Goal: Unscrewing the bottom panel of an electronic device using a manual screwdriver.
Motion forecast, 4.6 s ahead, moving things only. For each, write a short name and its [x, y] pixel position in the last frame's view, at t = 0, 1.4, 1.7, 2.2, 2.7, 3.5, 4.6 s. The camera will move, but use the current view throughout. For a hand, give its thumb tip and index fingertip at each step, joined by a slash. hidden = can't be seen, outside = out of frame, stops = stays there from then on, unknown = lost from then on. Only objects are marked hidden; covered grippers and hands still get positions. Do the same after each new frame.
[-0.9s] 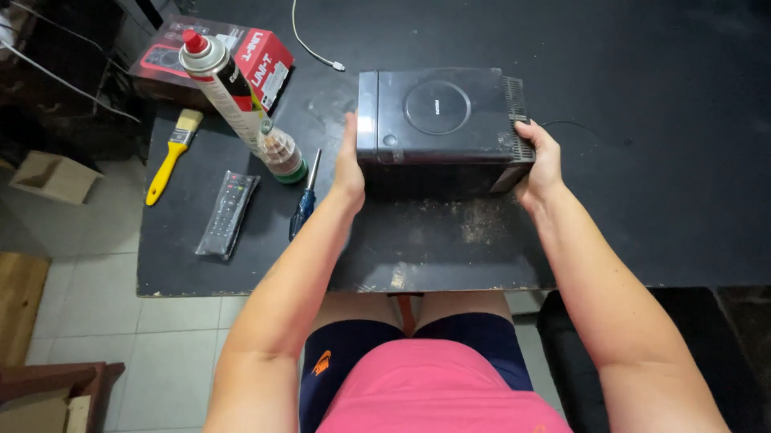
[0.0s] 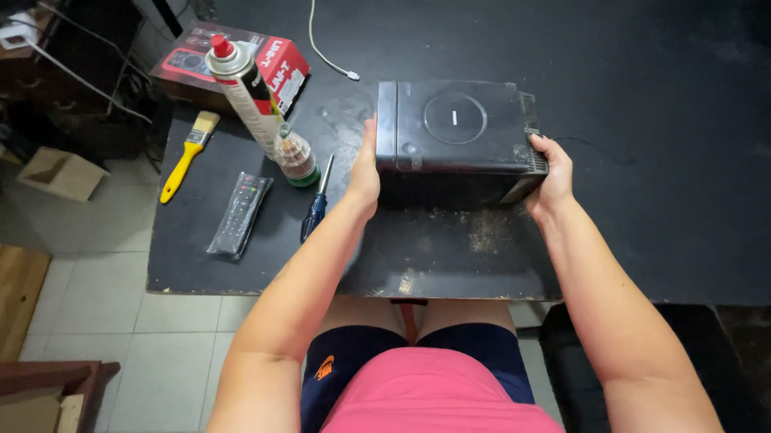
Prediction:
black box-shaped electronic device: [458, 141] [455, 134] [461, 142] [458, 162] [452, 159] [450, 163] [452, 130]
left hand: [369, 118]/[383, 115] [380, 175]/[373, 138] [376, 133]/[371, 128] [377, 130]/[356, 166] [375, 126]/[372, 164] [380, 183]/[361, 144] [385, 105]/[368, 102]
right hand: [535, 141]/[527, 135] [509, 172]/[532, 140] [526, 130]/[549, 105] [524, 126]/[539, 160] [508, 116]/[530, 141] [511, 174]/[536, 121] [503, 98]/[524, 80]

